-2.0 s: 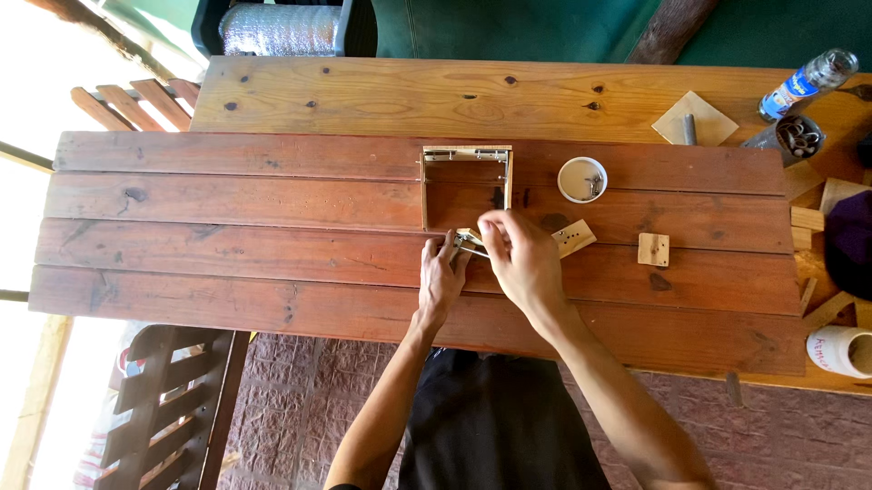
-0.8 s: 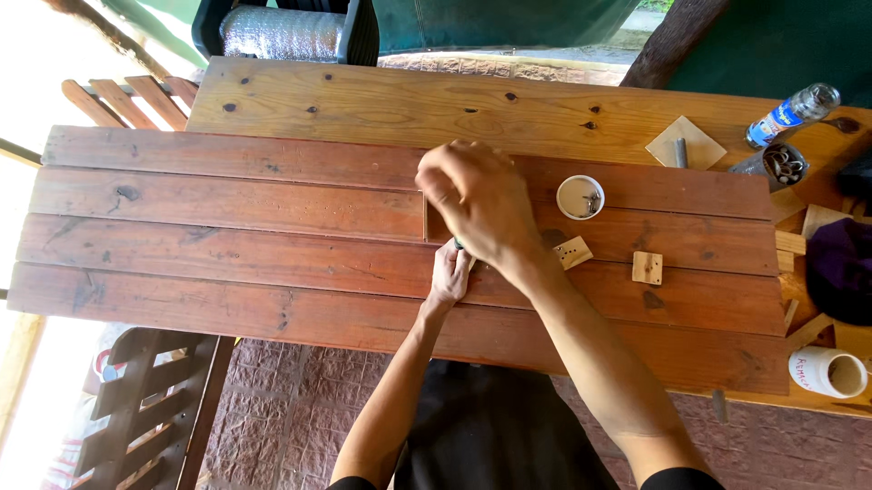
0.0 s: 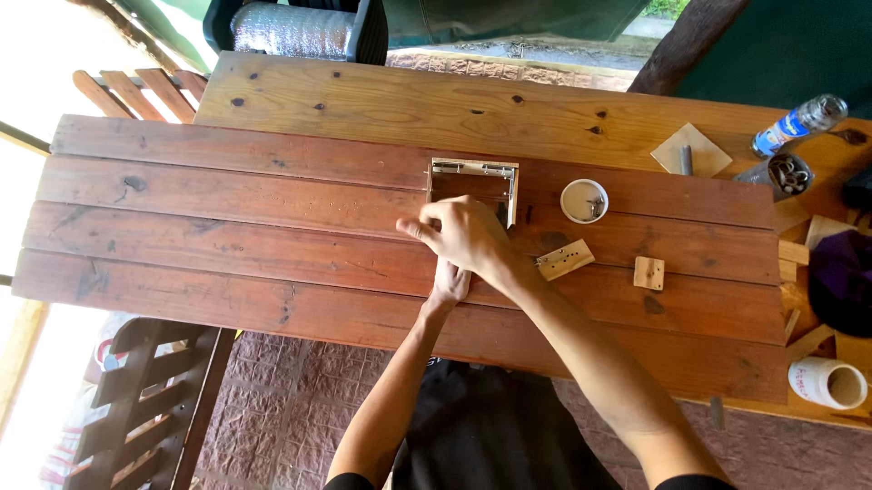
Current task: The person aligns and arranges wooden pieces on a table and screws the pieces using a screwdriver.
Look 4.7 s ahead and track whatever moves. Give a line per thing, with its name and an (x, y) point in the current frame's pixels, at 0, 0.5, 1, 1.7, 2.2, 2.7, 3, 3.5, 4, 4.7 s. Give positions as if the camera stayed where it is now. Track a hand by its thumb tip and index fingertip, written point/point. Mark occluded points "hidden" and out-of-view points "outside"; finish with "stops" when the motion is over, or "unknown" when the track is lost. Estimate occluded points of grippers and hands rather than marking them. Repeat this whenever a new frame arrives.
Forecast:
left hand: (450, 252)/(454, 229) (446, 257)/(446, 234) (464, 258)/(460, 265) (464, 260)/(462, 256) (463, 263)/(461, 260) (464, 259)/(462, 253) (465, 259)/(461, 252) (464, 264)/(460, 256) (466, 255)/(464, 250) (465, 256)/(462, 250)
right hand: (401, 223)/(429, 239) (397, 231)/(422, 240) (449, 247)/(459, 234) (462, 236)/(477, 244) (461, 235)/(460, 246) (468, 226)/(471, 239) (473, 228)/(472, 239) (471, 233)/(471, 243) (475, 225)/(478, 232) (475, 229)/(473, 239)

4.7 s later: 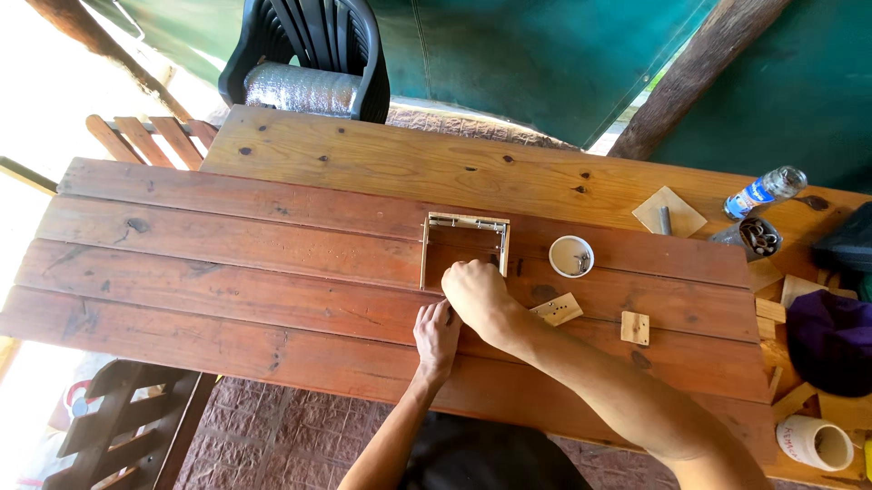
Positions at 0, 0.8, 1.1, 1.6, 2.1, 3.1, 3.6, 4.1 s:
L-shaped wooden piece with metal bracket: hidden (459, 304) (460, 305) (461, 307) (462, 308) (450, 320) (455, 314) (460, 312)
left hand: (455, 309)/(452, 304) (452, 308)/(453, 301) (454, 307)/(453, 300) (454, 308)/(452, 303) (454, 307)/(452, 301) (452, 326)/(441, 312) (454, 326)/(443, 308) (453, 309)/(451, 304)
right hand: (465, 284)/(463, 294) (473, 277)/(472, 281) (472, 283)/(469, 287) (466, 279)/(462, 287) (468, 281)/(462, 284) (469, 296)/(465, 298) (470, 304)/(481, 307) (476, 301)/(470, 293)

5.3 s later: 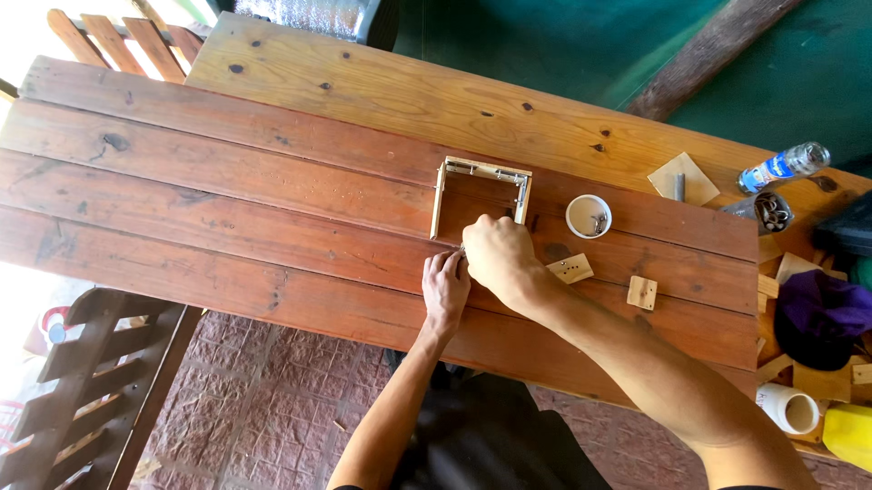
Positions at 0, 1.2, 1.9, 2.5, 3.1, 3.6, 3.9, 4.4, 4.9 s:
black-handled screwdriver: hidden hidden hidden hidden hidden (519, 271) (508, 303) (499, 287) (503, 293)
left hand: (462, 258)/(462, 253) (463, 255)/(461, 251) (460, 259)/(460, 253) (465, 258)/(461, 252) (463, 259)/(461, 254) (462, 269)/(456, 253) (457, 290)/(447, 272) (455, 278)/(453, 271) (448, 279)/(446, 277)
right hand: (485, 249)/(483, 254) (484, 242)/(482, 245) (483, 241)/(484, 251) (489, 240)/(488, 254) (494, 247)/(494, 256) (535, 268)/(535, 282) (528, 317)/(522, 306) (515, 300)/(512, 298) (469, 266)/(470, 271)

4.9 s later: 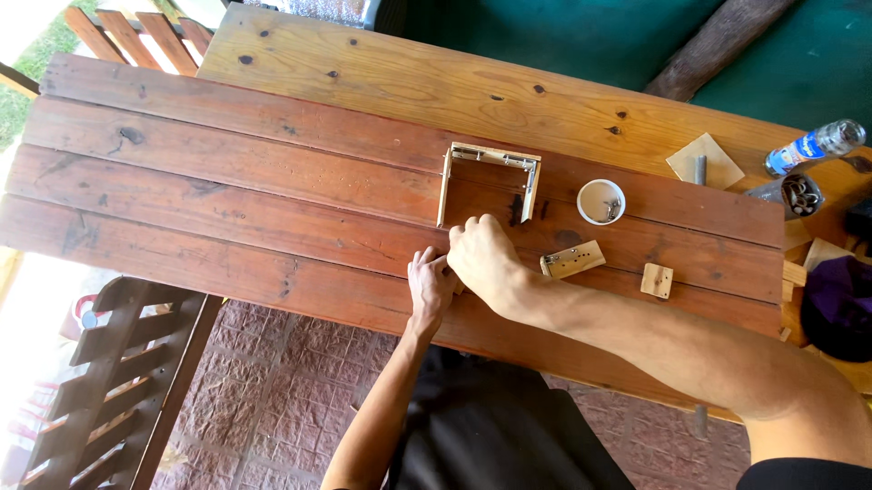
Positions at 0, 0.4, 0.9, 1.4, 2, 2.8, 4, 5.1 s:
black-handled screwdriver: (511, 280) (514, 285) (518, 292) (536, 337) (522, 310) (490, 270) (494, 255) (499, 254)
L-shaped wooden piece with metal bracket: (474, 242) (476, 233) (474, 251) (470, 258) (477, 271) (437, 257) (448, 266) (450, 264)
left hand: (458, 267)/(455, 265) (455, 267)/(455, 269) (459, 265)/(460, 249) (478, 240)/(481, 226) (480, 244)/(480, 229) (443, 256)/(435, 252) (439, 276)/(429, 243) (439, 277)/(426, 245)
right hand: (476, 253)/(478, 257) (476, 262)/(480, 266) (532, 301)/(533, 300) (552, 352)/(550, 346) (511, 344)/(523, 334) (488, 294)/(492, 287) (486, 283)/(491, 272) (490, 282)/(496, 272)

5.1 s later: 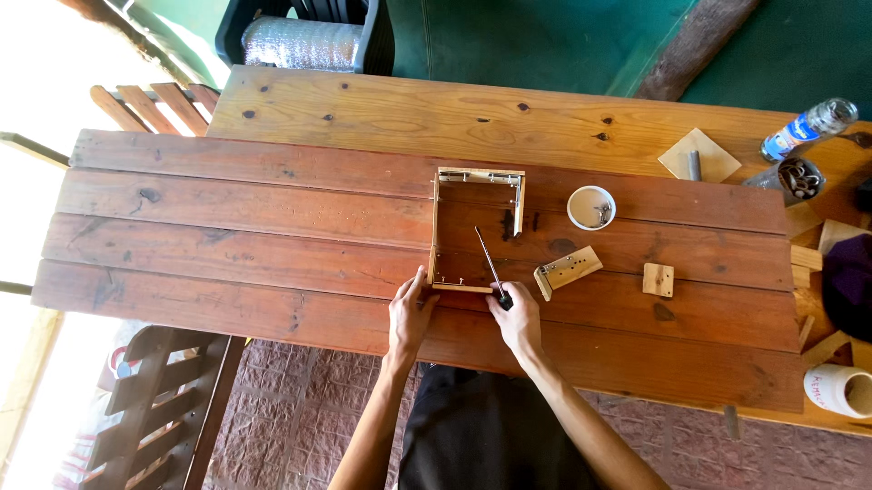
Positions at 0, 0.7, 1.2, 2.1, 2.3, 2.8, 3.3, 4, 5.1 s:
black-handled screwdriver: (493, 269) (513, 311) (597, 292) (580, 306) (578, 320) (562, 326) (558, 323) (548, 324) (537, 326)
L-shaped wooden piece with drilled holes: (568, 269) (568, 269) (568, 269) (565, 269) (563, 274) (558, 273) (556, 273) (551, 276) (549, 276)
left hand: (438, 297)/(423, 268) (451, 313)/(450, 295) (559, 262)/(546, 264) (542, 266)/(551, 249) (543, 275)/(549, 252) (523, 286)/(528, 269) (521, 280)/(530, 262) (513, 272)/(524, 259) (510, 263)/(523, 256)
right hand: (488, 297)/(492, 287) (509, 333)/(512, 327) (577, 311)/(575, 309) (568, 328)/(571, 311) (572, 348)/(577, 331) (569, 356)/(571, 337) (565, 351)/(566, 329) (548, 352)/(551, 328) (536, 354)/(556, 362)

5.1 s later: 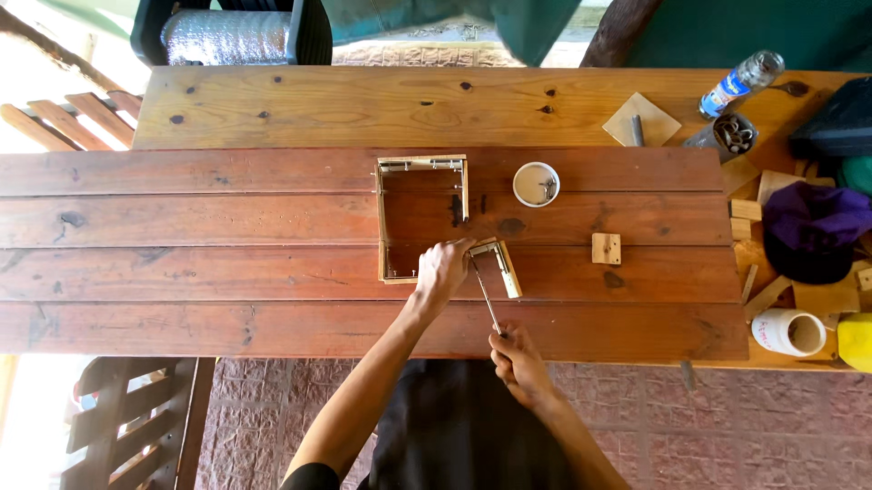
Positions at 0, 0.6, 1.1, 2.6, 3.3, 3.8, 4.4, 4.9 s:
black-handled screwdriver: (490, 309) (489, 311) (490, 316) (507, 308) (507, 311) (502, 313) (525, 312) (513, 304)
left hand: (459, 248)/(472, 240) (462, 253)/(474, 238) (465, 253)/(476, 242) (482, 249)/(490, 238) (479, 248)/(489, 237) (477, 247)/(488, 239) (493, 259)/(493, 223) (492, 255)/(493, 242)
right hand: (491, 337)/(511, 342) (494, 325)/(492, 336) (495, 335)/(497, 344) (514, 325)/(505, 322) (516, 324)/(510, 316) (513, 323)/(502, 312) (535, 336)/(522, 328) (523, 323)/(514, 318)

